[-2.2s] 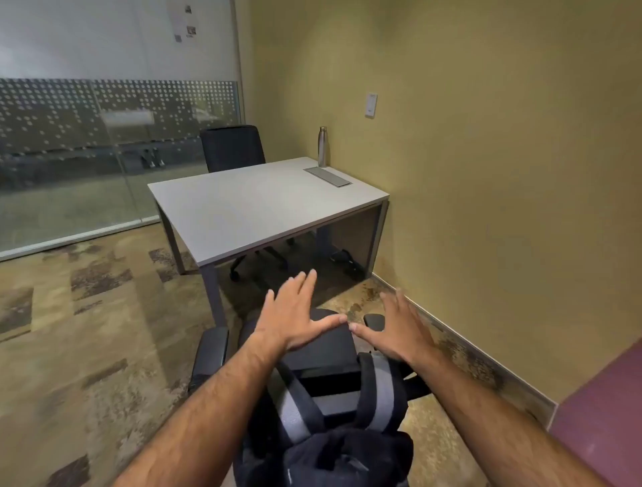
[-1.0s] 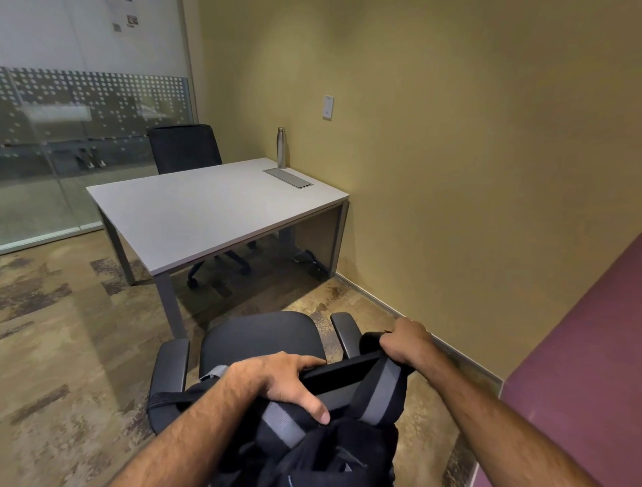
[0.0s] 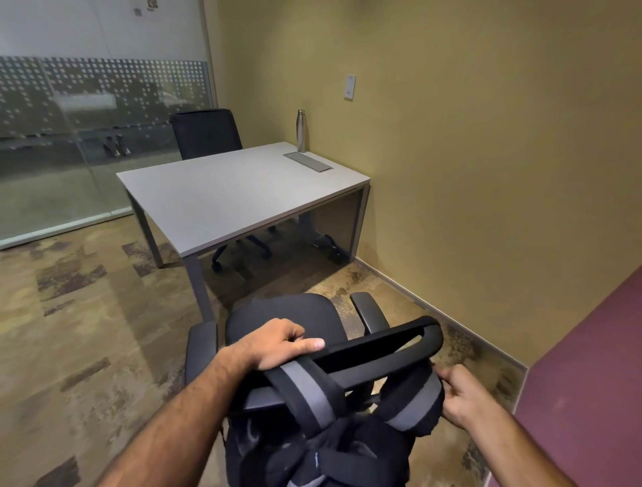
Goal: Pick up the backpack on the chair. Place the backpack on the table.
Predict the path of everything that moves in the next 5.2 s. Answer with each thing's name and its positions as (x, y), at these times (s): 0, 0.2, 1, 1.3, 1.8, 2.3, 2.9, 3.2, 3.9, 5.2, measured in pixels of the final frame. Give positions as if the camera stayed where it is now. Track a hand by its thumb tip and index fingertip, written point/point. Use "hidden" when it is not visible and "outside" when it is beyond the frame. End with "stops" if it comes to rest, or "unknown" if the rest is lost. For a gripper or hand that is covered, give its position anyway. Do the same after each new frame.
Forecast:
black backpack with gray straps: (331, 452) (321, 463) (289, 486) outside (390, 479) (505, 421) (604, 312) (588, 257) (614, 226) (570, 227)
left hand: (324, 345)/(286, 350) (312, 344)/(272, 351) (248, 383)/(210, 404) (270, 413)/(232, 421) (384, 448)/(345, 435) (516, 388)/(468, 375) (633, 279)/(587, 284) (594, 177)/(574, 216) (604, 170)/(587, 202) (545, 169)/(521, 197)
right hand: (432, 377)/(422, 365) (417, 372)/(405, 364) (393, 371)/(388, 369) (399, 388)/(388, 384) (451, 387)/(448, 387) (534, 316)/(535, 312) (556, 217)/(564, 215) (567, 186)/(562, 191) outside/(641, 187) (585, 255)/(609, 236)

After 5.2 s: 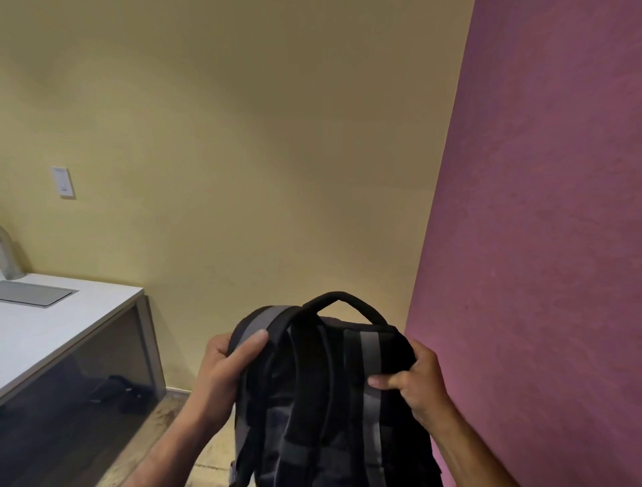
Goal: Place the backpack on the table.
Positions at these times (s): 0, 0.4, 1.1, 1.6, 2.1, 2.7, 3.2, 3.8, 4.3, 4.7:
black backpack with gray straps: (331, 412) (364, 397) (316, 350) (256, 297) (181, 260) (118, 233) (73, 226) (57, 234) (60, 245) (59, 242)
left hand: (264, 335)/(265, 357) (304, 354)/(283, 319) (281, 314)/(269, 303) (228, 266)/(211, 266) (145, 233)/(132, 232) (82, 206)/(71, 204) (43, 195)/(30, 195) (33, 203)/(19, 194) (44, 216)/(31, 207) (41, 213)/(26, 200)
right hand: (369, 387)/(379, 350) (389, 360)/(405, 330) (334, 308)/(348, 288) (267, 256)/(280, 245) (186, 224)/(198, 217) (124, 204)/(136, 196) (82, 198)/(97, 193) (57, 209)/(69, 201) (63, 217)/(78, 212) (57, 211)/(84, 202)

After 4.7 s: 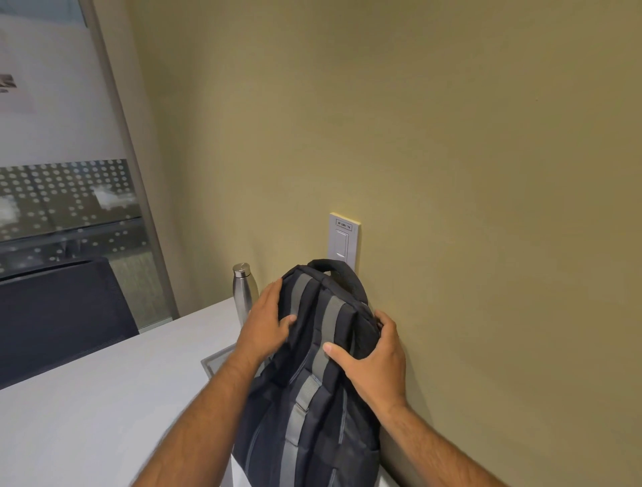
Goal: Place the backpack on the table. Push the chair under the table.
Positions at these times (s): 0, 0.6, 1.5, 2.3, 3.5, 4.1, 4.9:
black backpack with gray straps: (311, 387) (314, 412) stops
left hand: (297, 314)/(282, 279) (332, 397)/(283, 333) unknown
right hand: (325, 345)/(374, 310) (365, 415)/(403, 322) unknown

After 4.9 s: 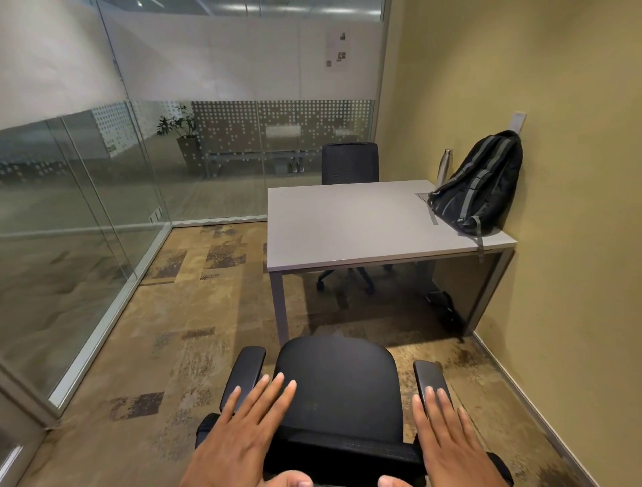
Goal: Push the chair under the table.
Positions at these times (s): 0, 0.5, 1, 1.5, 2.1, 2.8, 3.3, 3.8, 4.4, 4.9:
black office chair with armrests: (336, 422) (377, 391) (425, 357) (463, 331) (476, 300) (490, 289) (477, 272) (452, 253) (426, 236) (424, 230)
left hand: (317, 472)/(297, 388) (370, 418)/(339, 338) (434, 370)/(388, 310) (482, 333)/(420, 291) (503, 301)/(441, 272) (490, 288)/(436, 256) (474, 259)/(423, 238) (448, 238)/(408, 220) (423, 218)/(389, 205) (421, 212)/(389, 200)
right hand: (372, 466)/(404, 376) (427, 421)/(456, 349) (482, 374)/(491, 318) (517, 337)/(509, 287) (524, 305)/(513, 263) (518, 287)/(510, 250) (496, 259)/(491, 230) (471, 239)/(470, 214) (446, 218)/(448, 200) (442, 212)/(443, 195)

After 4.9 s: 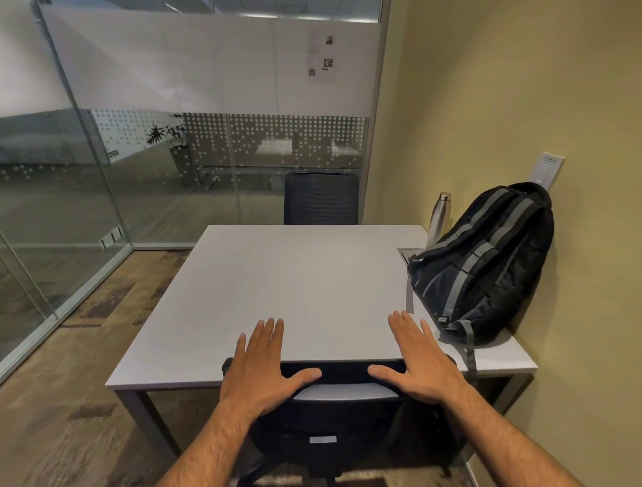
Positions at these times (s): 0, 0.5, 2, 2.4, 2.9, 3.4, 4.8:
black office chair with armrests: (326, 402) (330, 414) (305, 429) (301, 422) (301, 444) (299, 479) (322, 477)
left hand: (318, 370)/(279, 317) (322, 390)/(282, 334) (296, 396)/(253, 332) (289, 389)/(248, 327) (291, 410)/(252, 345) (289, 453)/(247, 372) (302, 446)/(248, 372)
right hand: (369, 366)/(390, 311) (372, 388)/(393, 323) (348, 396)/(377, 324) (342, 392)/(371, 322) (348, 414)/(375, 338) (352, 459)/(382, 365) (364, 446)/(382, 348)

